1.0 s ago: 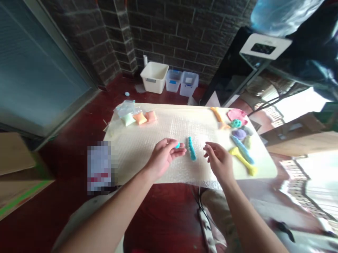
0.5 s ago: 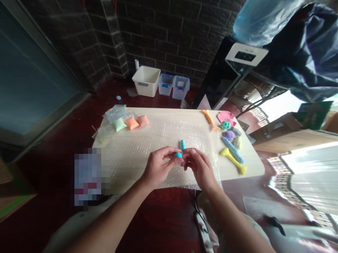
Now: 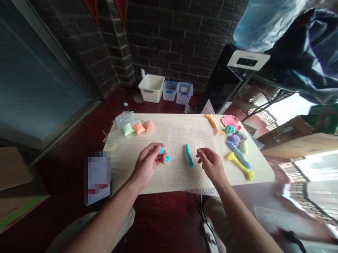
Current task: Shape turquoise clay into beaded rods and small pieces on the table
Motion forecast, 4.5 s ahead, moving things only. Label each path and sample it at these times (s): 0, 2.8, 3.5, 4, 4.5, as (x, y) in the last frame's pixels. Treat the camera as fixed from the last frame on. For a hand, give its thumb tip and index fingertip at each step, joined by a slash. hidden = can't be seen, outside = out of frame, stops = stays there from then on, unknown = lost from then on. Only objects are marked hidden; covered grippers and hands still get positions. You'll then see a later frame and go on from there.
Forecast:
small turquoise clay ball: (161, 150) (187, 161) (190, 160) stops
left hand: (163, 147)/(164, 148) (190, 162)/(187, 157) (190, 163)/(189, 156) (190, 164)/(189, 158) (191, 166)/(189, 158)
right hand: (197, 149)/(196, 153) (185, 169)/(187, 161) (191, 165)/(190, 160) stops

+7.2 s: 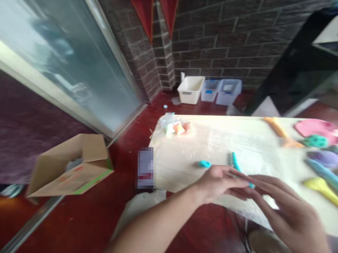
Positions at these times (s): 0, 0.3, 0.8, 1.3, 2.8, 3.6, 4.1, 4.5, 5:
turquoise beaded clay rod: (236, 164) (236, 164) (236, 164) (236, 164) (236, 164) (236, 164) (236, 164) (240, 159) (259, 158)
small turquoise clay ball: (251, 186) (254, 184) (249, 180) (252, 181) (251, 182) (248, 180) (217, 160) (218, 164) (236, 177)
left hand: (257, 183)/(251, 180) (255, 180)/(251, 180) (252, 186)/(246, 174) (251, 180)/(247, 176) (253, 180)/(251, 178) (250, 178)/(248, 177) (221, 151)/(220, 163) (221, 158)/(224, 161) (242, 184)/(239, 179)
right hand: (254, 198)/(248, 184) (252, 190)/(250, 180) (253, 187)/(249, 180) (253, 190)/(250, 179) (248, 188)/(246, 182) (248, 187)/(245, 174) (247, 167)/(248, 168) (236, 167)/(240, 171) (249, 171)/(250, 168)

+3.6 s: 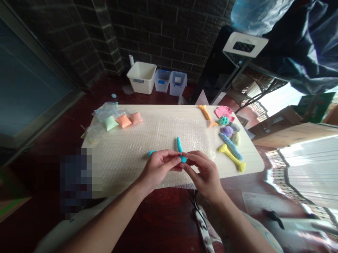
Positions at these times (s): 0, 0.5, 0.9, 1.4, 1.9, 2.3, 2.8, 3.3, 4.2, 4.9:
turquoise beaded clay rod: (180, 147) (180, 147) (181, 142) (189, 139) (185, 143) (182, 143) (168, 133) (135, 142) (124, 138) (178, 164)
small turquoise clay ball: (183, 160) (159, 149) (160, 151) (176, 159) (177, 160) (174, 159) (160, 152) (127, 167) (119, 161) (165, 177)
left hand: (183, 158)/(184, 157) (161, 139)/(163, 150) (161, 146)/(166, 147) (179, 164)/(178, 160) (182, 166)/(182, 162) (181, 162)/(181, 157) (167, 158)/(170, 146) (129, 175)/(139, 157) (119, 170)/(131, 151) (175, 183)/(174, 177)
right hand: (183, 165)/(181, 155) (185, 148)/(187, 148) (178, 150)/(182, 152) (183, 152)/(184, 149) (181, 154)/(182, 153) (177, 158)/(178, 155) (159, 167)/(160, 176) (68, 199)/(85, 208) (77, 207)/(93, 215) (172, 186)/(170, 174)

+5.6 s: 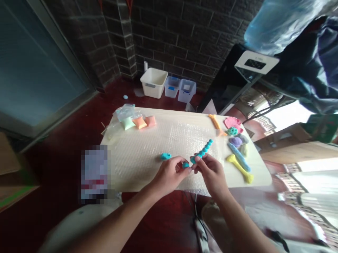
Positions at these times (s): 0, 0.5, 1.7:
turquoise beaded clay rod: (203, 152) (203, 150) (195, 152)
small turquoise clay ball: (186, 165) (179, 152) (151, 145)
left hand: (193, 168)/(192, 168) (184, 154)/(185, 152) (158, 133)/(154, 146)

